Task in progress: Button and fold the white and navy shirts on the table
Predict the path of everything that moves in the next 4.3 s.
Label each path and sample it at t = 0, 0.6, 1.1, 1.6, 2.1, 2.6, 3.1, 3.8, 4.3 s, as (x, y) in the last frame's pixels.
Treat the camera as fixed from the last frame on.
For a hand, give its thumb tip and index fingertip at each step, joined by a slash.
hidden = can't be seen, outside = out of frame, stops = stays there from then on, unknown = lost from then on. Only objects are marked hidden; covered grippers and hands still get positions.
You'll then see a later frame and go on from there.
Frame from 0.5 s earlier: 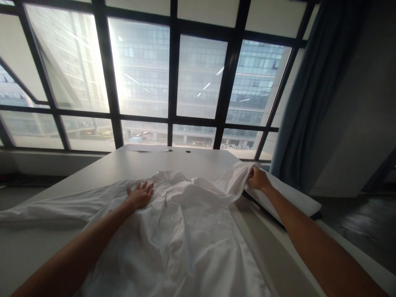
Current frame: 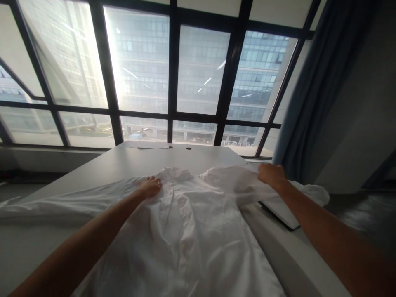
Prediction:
left hand: (161, 185)/(161, 181) (161, 180)/(161, 177) (162, 175)/(166, 170) (164, 174)/(161, 175) (164, 176)/(160, 166) (163, 167)/(163, 168) (161, 166)/(160, 173) (163, 172)/(160, 175) (163, 174)/(161, 178)

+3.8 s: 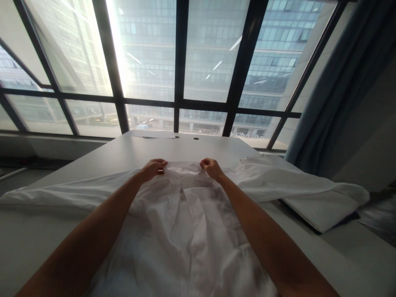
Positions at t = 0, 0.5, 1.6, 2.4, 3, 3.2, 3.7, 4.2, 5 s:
left hand: (169, 163)/(166, 165) (170, 165)/(168, 169) (169, 163)/(169, 161) (172, 171)/(175, 163) (172, 167)/(176, 164) (175, 163)/(176, 161) (183, 168)/(174, 169) (178, 169)/(173, 169) (176, 159)/(174, 161)
right hand: (200, 163)/(200, 165) (202, 167)/(200, 160) (204, 168)/(203, 162) (179, 167)/(180, 168) (183, 164)/(183, 165) (183, 163)/(184, 164) (184, 162)/(184, 163) (184, 163)/(187, 161) (199, 162)/(197, 162)

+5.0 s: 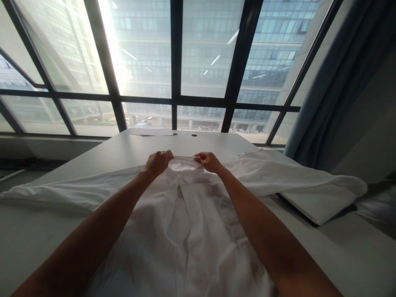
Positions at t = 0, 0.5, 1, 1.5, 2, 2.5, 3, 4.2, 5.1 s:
left hand: (172, 156)/(171, 158) (187, 166)/(184, 163) (186, 168)/(183, 168) (155, 162)/(157, 163) (152, 169)/(152, 163) (173, 164)/(171, 158) unknown
right hand: (195, 158)/(194, 158) (200, 164)/(196, 164) (205, 158)/(199, 157) (200, 153)/(199, 149) (205, 171)/(207, 166) (193, 160)/(193, 160) (183, 166)/(188, 160) (184, 172)/(184, 174) (182, 177)/(183, 178)

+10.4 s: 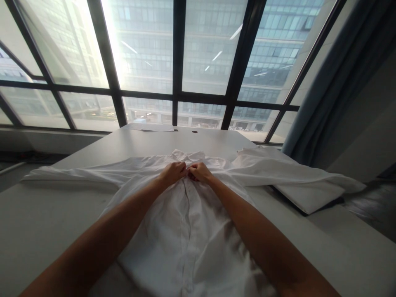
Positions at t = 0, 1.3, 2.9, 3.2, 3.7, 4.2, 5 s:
white long-sleeved shirt: (187, 211) (186, 203) (185, 214) stops
left hand: (185, 170)/(184, 172) (182, 167)/(181, 159) (186, 180)/(178, 184) (188, 183)/(182, 188) (186, 183)/(185, 190) (186, 183)/(184, 190) (181, 184)/(182, 185)
right hand: (188, 170)/(188, 175) (193, 161)/(192, 158) (187, 180)/(185, 181) (187, 183)/(186, 185) (185, 186)/(187, 186) (186, 185)/(186, 188) (188, 183)/(187, 186)

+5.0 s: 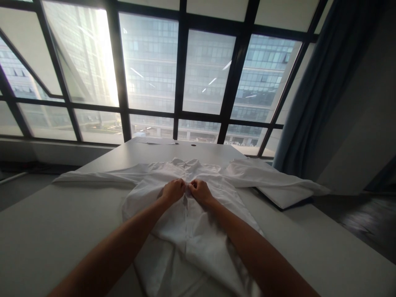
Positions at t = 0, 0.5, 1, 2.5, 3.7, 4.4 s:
left hand: (185, 185)/(185, 187) (184, 208)/(184, 213) (185, 206)/(182, 215) unknown
right hand: (190, 185)/(189, 187) (190, 209)/(194, 211) (190, 205)/(192, 207) (190, 208)/(193, 209) (192, 206)/(191, 209) (192, 234)/(188, 212)

